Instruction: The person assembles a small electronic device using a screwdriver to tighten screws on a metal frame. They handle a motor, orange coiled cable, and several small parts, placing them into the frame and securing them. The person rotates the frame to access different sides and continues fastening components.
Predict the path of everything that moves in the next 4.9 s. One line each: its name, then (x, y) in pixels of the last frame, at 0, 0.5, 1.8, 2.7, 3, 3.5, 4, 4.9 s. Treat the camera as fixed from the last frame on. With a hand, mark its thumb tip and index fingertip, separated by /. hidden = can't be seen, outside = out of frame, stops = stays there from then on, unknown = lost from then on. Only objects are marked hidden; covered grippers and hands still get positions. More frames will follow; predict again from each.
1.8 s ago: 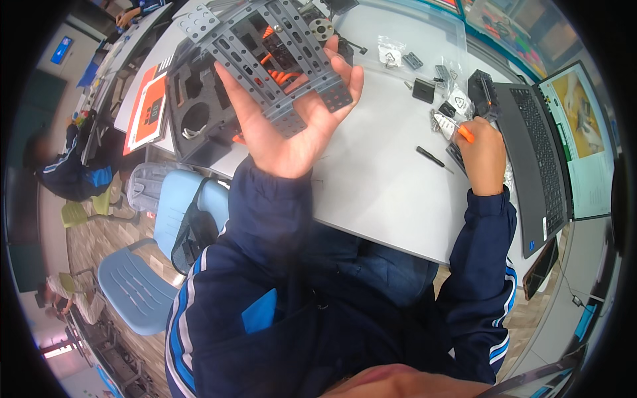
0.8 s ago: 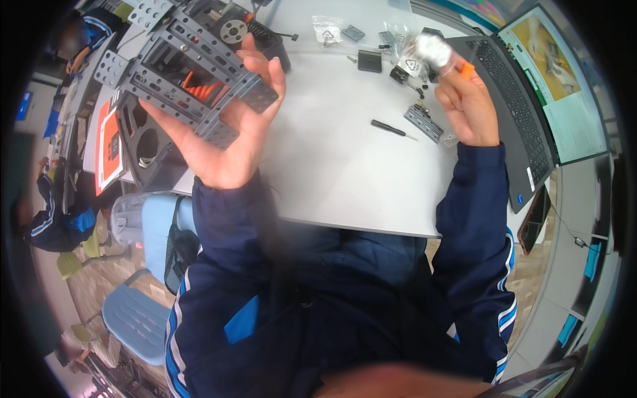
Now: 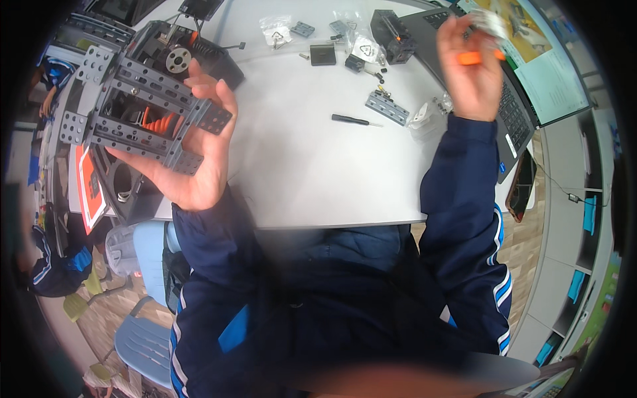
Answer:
gray perforated metal frame assembly: (141, 111) (147, 116) (157, 101) (170, 103) (177, 100) (184, 96) (174, 99) (180, 97)
orange-handled screwdriver: (488, 57) (456, 45) (359, 28) (236, 38) (235, 34) (224, 81) (248, 7) (230, 81)
small clear plastic bag of screws: (489, 25) (422, 27) (351, 87) hidden hidden hidden hidden hidden
small silver screw: hidden hidden hidden (187, 68) (193, 66) (197, 61) (200, 56) (208, 59)
left hand: (109, 159)/(184, 64) (111, 160)/(159, 73) (118, 153)/(186, 61) (129, 144)/(182, 71) (133, 139)/(192, 66) (138, 141)/(200, 68) (135, 141)/(201, 66) (138, 139)/(210, 67)
right hand: (493, 41)/(490, 32) (438, 44)/(431, 37) (322, 44)/(320, 30) (205, 69)/(192, 60) (211, 58)/(203, 47) (234, 73)/(214, 65) (228, 28)/(222, 8) (251, 92)/(226, 77)

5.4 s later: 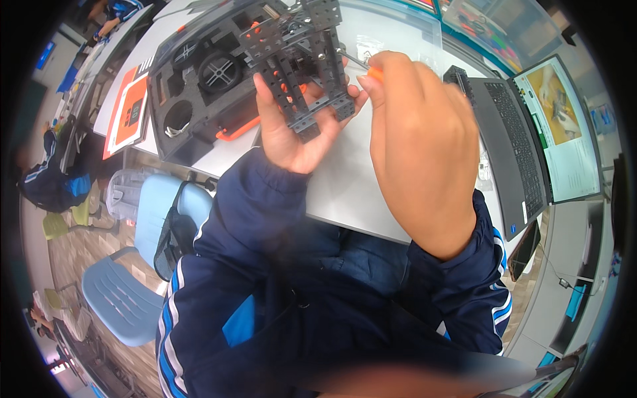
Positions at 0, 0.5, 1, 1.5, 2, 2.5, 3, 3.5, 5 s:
gray perforated metal frame assembly: (301, 65) (327, 62) (316, 59) (310, 62) (317, 63) (315, 61) (317, 60) (324, 63) (359, 68)
orange-handled screwdriver: (374, 74) (400, 87) (393, 87) (383, 90) (390, 87) (393, 89) (396, 86) (392, 95) (413, 105)
small silver screw: (340, 51) (363, 61) hidden hidden hidden hidden hidden hidden hidden
left hand: (239, 79)/(320, 52) (262, 75)/(331, 58) (258, 71)/(324, 49) (253, 72)/(321, 54) (261, 72)/(316, 65) (255, 74)/(319, 60) (251, 77)/(324, 59) (256, 75)/(328, 57) (317, 77)/(354, 74)
right hand: (373, 86)/(378, 71) (404, 101)/(414, 91) (405, 116)/(409, 93) (387, 121)/(407, 116) (400, 114)/(406, 92) (409, 97)/(412, 90) (399, 105)/(415, 95) (394, 124)/(411, 98) (401, 112)/(413, 110)

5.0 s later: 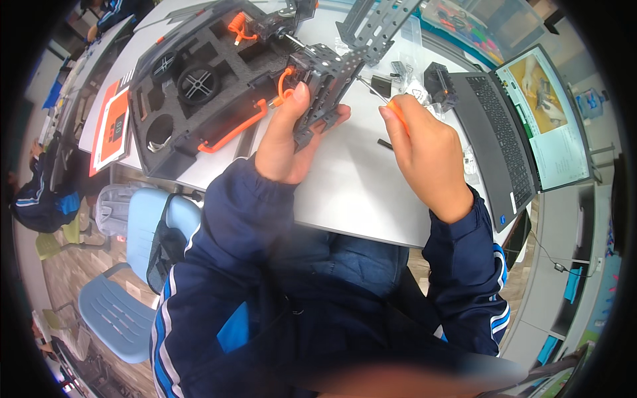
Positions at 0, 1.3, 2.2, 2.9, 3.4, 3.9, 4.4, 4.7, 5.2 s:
gray perforated metal frame assembly: (336, 72) (353, 76) (407, 78) (380, 37) (371, 56) stops
orange-handled screwdriver: (393, 105) (393, 133) hidden (427, 91) (428, 98) (432, 95) (435, 92) (424, 79) (423, 83)
left hand: (294, 84)/(332, 78) (307, 89)/(336, 88) (357, 138)/(330, 47) (356, 41)/(376, 45) (331, 28)/(377, 52) (324, 28)/(369, 61) (327, 33)/(375, 51) (325, 33)/(374, 48) (344, 37)/(373, 46)
right hand: (381, 113)/(393, 110) (384, 110)/(375, 129) (408, 99)/(388, 111) (417, 89)/(419, 83) (423, 94)/(425, 79) (423, 92)/(425, 77) (428, 92)/(433, 80) (426, 92)/(427, 80) (432, 83)/(421, 96)

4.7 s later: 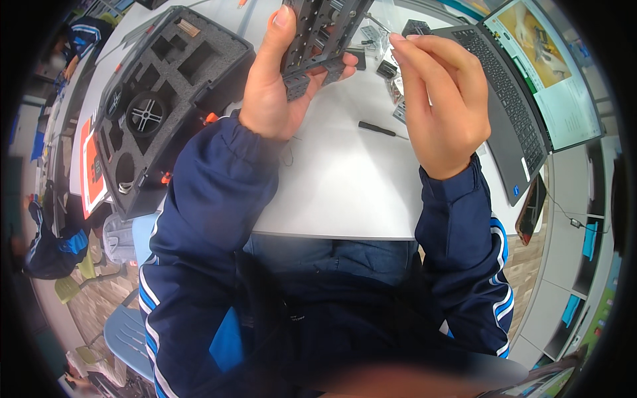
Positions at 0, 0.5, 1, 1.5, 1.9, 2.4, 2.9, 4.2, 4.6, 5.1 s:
orange-handled screwdriver: (395, 41) (396, 46) (400, 44) (402, 46) (396, 55) (400, 47) (399, 61) (400, 62) (393, 69) (378, 45)
left hand: (254, 16)/(328, 17) (277, 14)/(326, 15) (293, 24)/(325, 20) (305, 26)/(327, 24) (308, 31)/(331, 27) (283, 20)/(321, 16) (305, 21)/(334, 27) (263, 23)/(319, 6) (292, 28)/(327, 19) (285, 24)/(319, 19)
right hand: (402, 56)/(398, 42) (407, 44)/(397, 62) (396, 47)/(403, 45) (405, 54)/(411, 47) (398, 55)/(386, 58) (391, 55)/(399, 40) (385, 54)/(379, 52) (387, 61)/(382, 52) (400, 53)/(370, 69) (378, 64)/(383, 56)

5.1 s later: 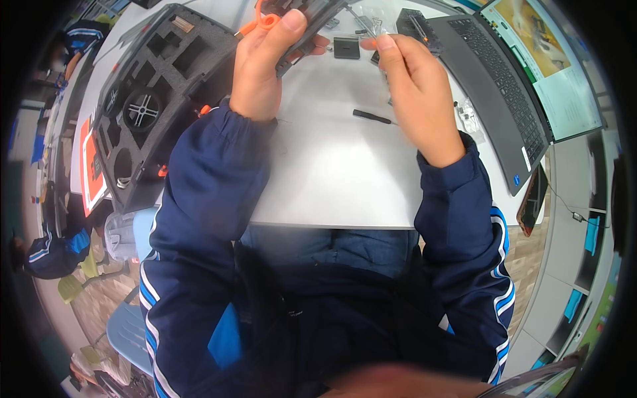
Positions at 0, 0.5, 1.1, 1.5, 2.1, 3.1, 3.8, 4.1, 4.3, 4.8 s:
gray perforated metal frame assembly: (315, 18) (328, 17) (340, 31) (336, 35) (294, 28) stops
orange-handled screwdriver: (370, 33) (394, 51) (407, 63) (403, 68) (432, 72) (416, 76) (413, 78) (411, 79) (406, 80) (405, 79)
small silver screw: hidden hidden hidden (380, 32) (404, 23) (385, 30) (380, 32) (378, 33) (370, 37) (369, 35)
left hand: (274, 15)/(310, 10) (289, 20)/(319, 19) (306, 22)/(354, 35) (277, 16)/(337, 15) (220, 12)/(339, 9) (216, 14)/(343, 18) (217, 14)/(338, 12) (222, 12)/(336, 5) (225, 12)/(334, 7) (228, 8)/(334, 10)
right hand: (370, 51)/(376, 44) (367, 47)/(377, 48) (379, 39)/(385, 31) (377, 41)/(387, 29) (399, 36)/(414, 26) (385, 44)/(394, 31) (382, 47)/(392, 35) (378, 49)/(391, 39) (375, 50)/(381, 35) (372, 45)/(378, 31)

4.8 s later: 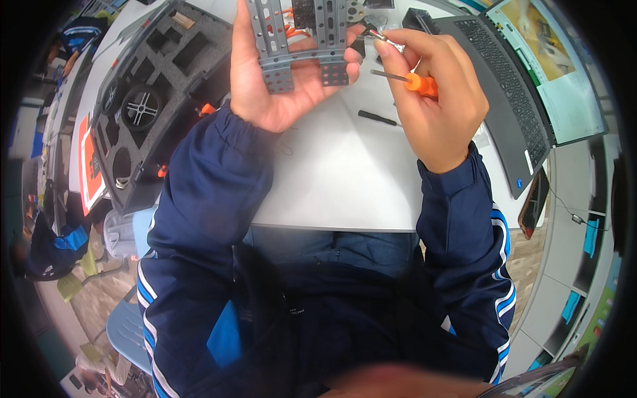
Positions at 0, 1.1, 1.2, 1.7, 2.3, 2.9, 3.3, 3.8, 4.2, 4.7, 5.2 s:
gray perforated metal frame assembly: (301, 26) (286, 7) (287, 7) (288, 7) (280, 10) (269, 13) (264, 17) (267, 14) (267, 8) (273, 6) (286, 7)
orange-handled screwdriver: (414, 83) (380, 18) (384, 19) (389, 27) outside outside (385, 4) (387, 15) (381, 18) (379, 10) (387, 7)
small silver screw: (378, 35) outside outside outside outside outside outside outside outside outside outside
left hand: (231, 4)/(342, 8) (215, 8)/outside (216, 8)/outside (214, 9)/outside (206, 14)/outside (199, 18)/outside (199, 20)/outside (193, 19)/outside (185, 19)/outside (191, 13)/outside (202, 7)/outside
right hand: (381, 45)/(389, 31) outside outside (344, 2)/outside outside outside outside (323, 4)/outside (316, 11)/(318, 1) (317, 5)/outside outside

